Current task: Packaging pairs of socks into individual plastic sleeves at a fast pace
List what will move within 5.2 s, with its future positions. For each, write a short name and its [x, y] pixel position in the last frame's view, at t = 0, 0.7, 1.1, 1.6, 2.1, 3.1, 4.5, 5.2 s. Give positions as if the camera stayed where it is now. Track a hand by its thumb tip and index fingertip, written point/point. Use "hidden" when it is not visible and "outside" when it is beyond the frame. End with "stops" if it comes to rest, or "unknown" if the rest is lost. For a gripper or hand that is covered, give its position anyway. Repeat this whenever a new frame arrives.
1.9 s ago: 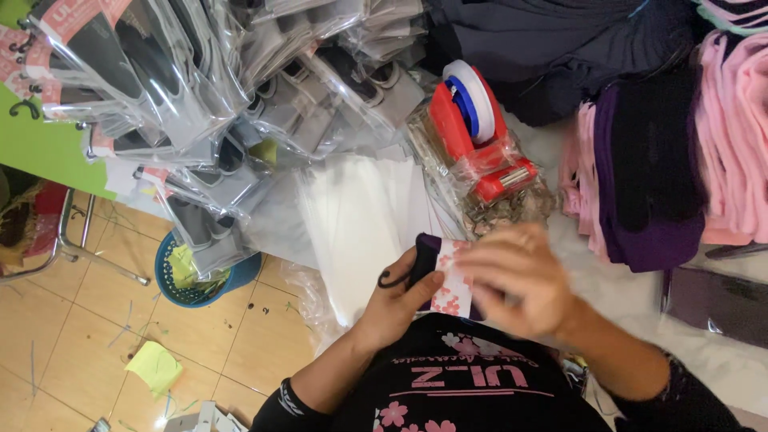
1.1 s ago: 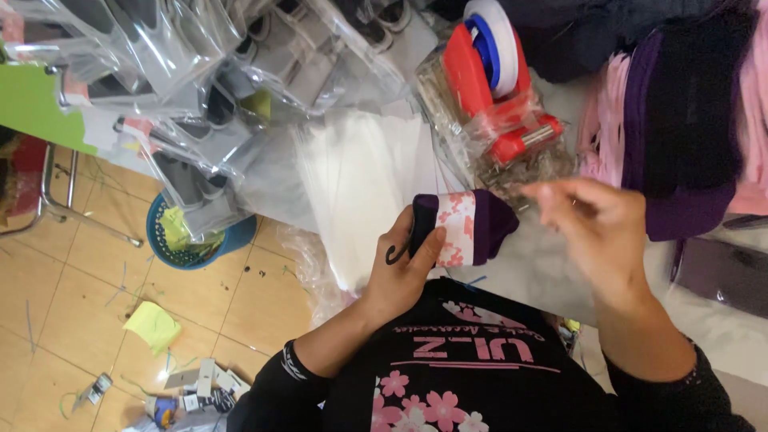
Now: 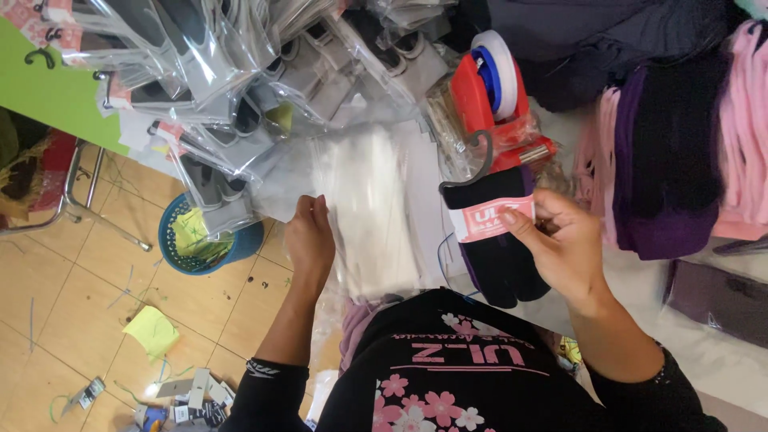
black and purple socks with pink label and hook: [498, 234] [531, 235] [505, 276] [472, 250] [475, 294] [428, 110] [441, 299] [438, 321]
clear plastic sleeve: [354, 216] [367, 204] [364, 186] [403, 133] [436, 245] [397, 174] [441, 304] [441, 326]
left hand: [323, 201]/[320, 213] [353, 190]/[360, 196] [383, 183]/[386, 182] [462, 247]/[454, 170] [409, 255]/[426, 219] [426, 307]/[410, 233] [433, 224]/[431, 225] [406, 234]/[400, 237]
right hand: [499, 211]/[501, 202] [542, 218]/[549, 214] [510, 261]/[534, 218] [493, 230]/[509, 166] [497, 256]/[472, 247] [445, 112]/[446, 134] [446, 213]/[453, 216] [425, 217]/[425, 217]

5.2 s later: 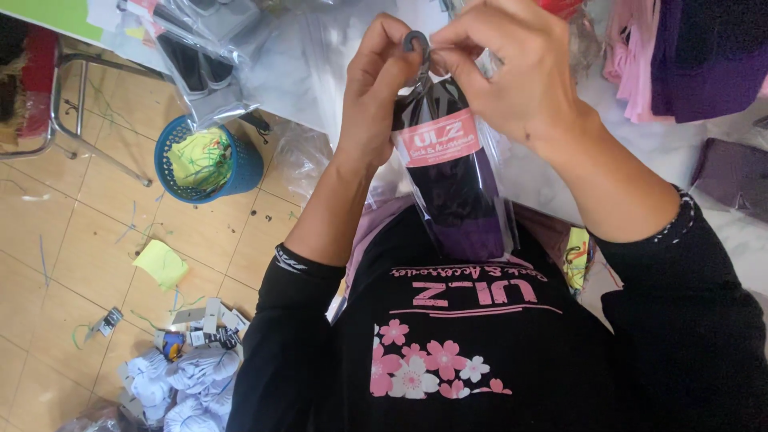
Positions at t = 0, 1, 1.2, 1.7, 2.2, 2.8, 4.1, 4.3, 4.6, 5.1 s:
black and purple socks with pink label and hook: [450, 168] [386, 194] [378, 207] [409, 130] [456, 96] [527, 114] [477, 114] [476, 120] [524, 176] [724, 173]
clear plastic sleeve: [454, 174] [386, 194] [378, 207] [409, 130] [456, 96] [527, 114] [478, 107] [477, 113] [525, 172] [724, 173]
left hand: [415, 48]/[409, 59] [238, 135]/[251, 141] [232, 145]/[242, 158] [261, 102]/[272, 107] [307, 71]/[317, 72] [423, 82]/[459, 35] [422, 55]/[455, 62] [431, 73]/[462, 78] [488, 126]/[499, 78] [437, 99]/[403, 78]
right hand: [438, 44]/[438, 37] [498, 199]/[480, 195] [480, 197]/[470, 189] [462, 126]/[483, 108] [535, 116]/[548, 104] [597, 94]/[644, 82] [553, 34]/[552, 38] [559, 54]/[558, 62] [548, 186]/[595, 171] [702, 240]/[715, 213]

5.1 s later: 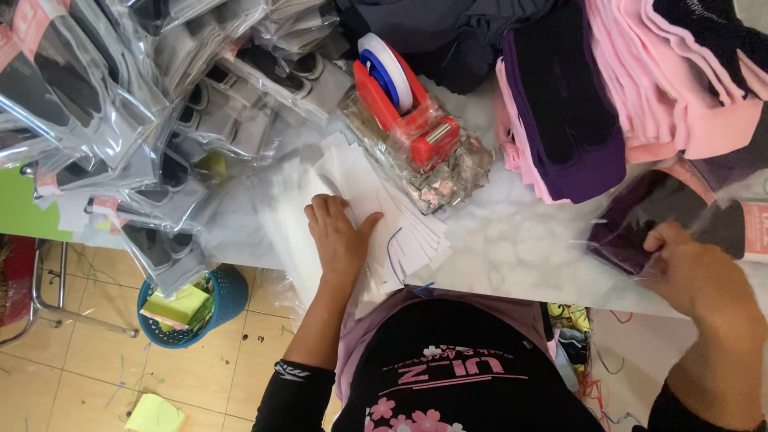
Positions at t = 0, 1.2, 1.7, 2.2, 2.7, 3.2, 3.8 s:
black and purple socks with pink label and hook: [648, 218] [613, 202] stops
black and purple socks: [564, 102] hidden [447, 239] [424, 238] [430, 253] [399, 245] [409, 236]
clear plastic sleeve: [648, 218] [613, 202] stops
pink floral paper label band: [358, 198] [364, 203] [415, 198] [410, 251] [418, 241] [386, 244] [386, 239]
left hand: [380, 214]/[345, 205] [345, 187]/[343, 201] [417, 256]/[418, 216] [389, 241]/[394, 219] [405, 257]/[409, 231] [376, 240]/[379, 215] [372, 236]/[376, 218]

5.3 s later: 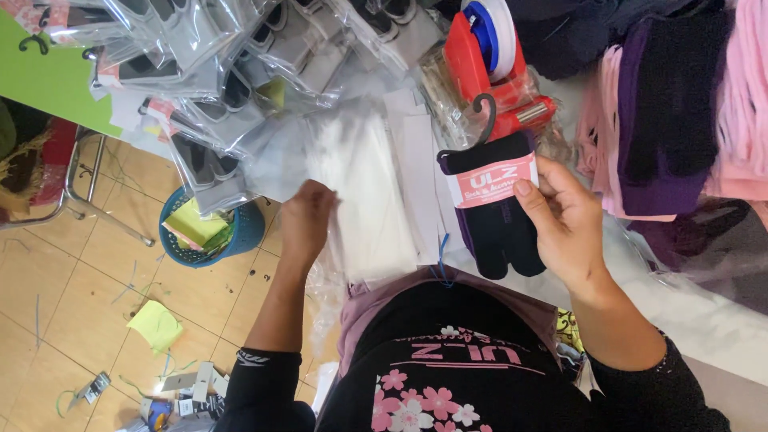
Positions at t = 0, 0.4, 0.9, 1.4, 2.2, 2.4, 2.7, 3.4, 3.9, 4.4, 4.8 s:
black and purple socks: [494, 204] [510, 215] [473, 269] [455, 246] [427, 141] [389, 141] [472, 101] [433, 284] [434, 277] [437, 288] [392, 240]
clear plastic sleeve: [354, 198] [386, 239] [374, 173] [406, 143] [440, 268] [418, 251] [439, 163] [433, 287] [434, 280] [437, 291] [399, 246]
pink floral paper label band: [493, 182] [507, 201] [469, 261] [456, 232] [427, 252] [426, 249] [424, 245] [422, 237] [429, 247] [430, 258] [339, 183]
left hand: [331, 194]/[322, 194] [380, 200]/[389, 220] [354, 167]/[351, 174] [437, 208]/[428, 154] [426, 256]/[416, 195] [422, 201]/[408, 163] [421, 210]/[336, 94] [419, 201]/[420, 201] [410, 181]/[415, 174] [426, 198]/[429, 198] [301, 134]/[307, 145]
right hand: [517, 182]/[513, 165] [526, 197]/[536, 175] [487, 259]/[511, 217] [472, 228]/[520, 155] [458, 267]/[435, 240] [444, 220]/[436, 233] [456, 147]/[457, 169] [435, 279]/[428, 247] [443, 194]/[444, 199] [447, 201]/[451, 193] [478, 301]/[441, 266]

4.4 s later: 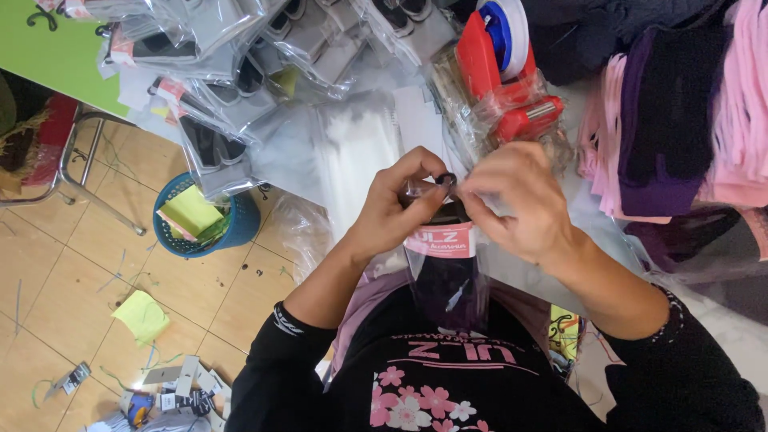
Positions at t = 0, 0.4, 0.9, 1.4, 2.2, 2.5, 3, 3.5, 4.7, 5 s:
black and purple socks: [446, 270] [400, 228] [486, 256] [472, 275] [469, 265] [508, 283] outside [726, 273] stops
black and purple socks: [670, 118] [670, 118] [670, 118] [670, 118] [670, 118] [670, 118] [670, 118] [670, 118] [581, 234] [487, 222]
clear plastic sleeve: [446, 274] [406, 234] [486, 256] [474, 267] [470, 259] [508, 281] outside [726, 273] stops
pink floral paper label band: [442, 240] [351, 168] [405, 233] [478, 319] [483, 307] [510, 322] outside hidden outside outside
pink floral paper label band: hidden hidden hidden hidden hidden hidden [433, 154] [423, 146] [514, 225] [477, 267]
left hand: [440, 182]/[443, 183] [316, 117]/[322, 128] [433, 236]/[478, 190] [440, 234]/[459, 228] [449, 231]/[456, 215] [477, 272]/[489, 197] [434, 174]/[404, 157] [424, 169]/[409, 151] [511, 252]/[521, 210] [456, 206]/[460, 195]
right hand: [461, 185]/[467, 176] [489, 281]/[452, 247] [529, 223]/[529, 205] [529, 192]/[520, 188] [525, 163]/[520, 169] [538, 285]/[565, 259] outside outside [548, 274]/[576, 253] [499, 260]/[469, 258]

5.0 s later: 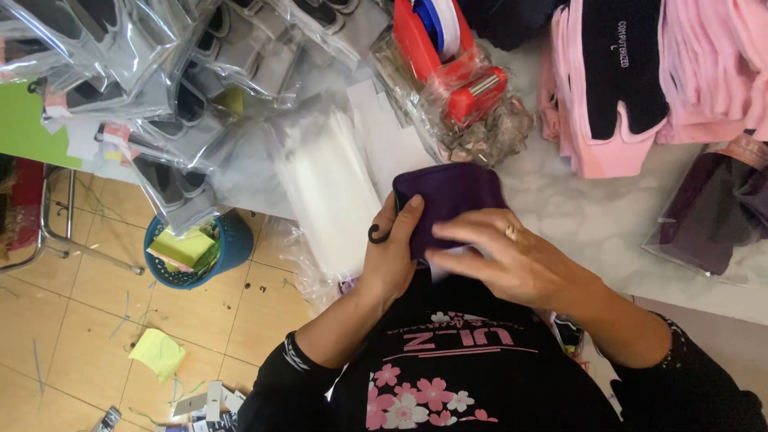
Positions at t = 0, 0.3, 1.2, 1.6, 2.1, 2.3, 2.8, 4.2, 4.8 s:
black and purple socks: [450, 210] [450, 211] [418, 220] [425, 223] [418, 208] [408, 202] [462, 181] [441, 232] [417, 237]
clear plastic sleeve: hidden hidden hidden hidden hidden hidden [330, 192] [303, 138] [305, 124]
pink floral paper label band: [446, 258] [443, 235] [417, 217] [419, 223] [403, 208] [400, 209] [454, 163] [437, 228] [412, 230]
left hand: [417, 199]/[422, 185] [424, 200]/[434, 179] [406, 206]/[417, 210] [407, 220]/[415, 215] [402, 203]/[400, 221] [383, 210]/[387, 230] [324, 218]/[287, 205] [334, 197]/[285, 152] [358, 178]/[317, 139]
right hand: [463, 249]/[431, 253] [456, 250]/[447, 250] [429, 224]/[412, 221] [468, 70]/[474, 71] [461, 149]/[457, 158] [407, 219]/[441, 209] [464, 174]/[475, 158] [450, 214]/[477, 194] [421, 225]/[448, 217]

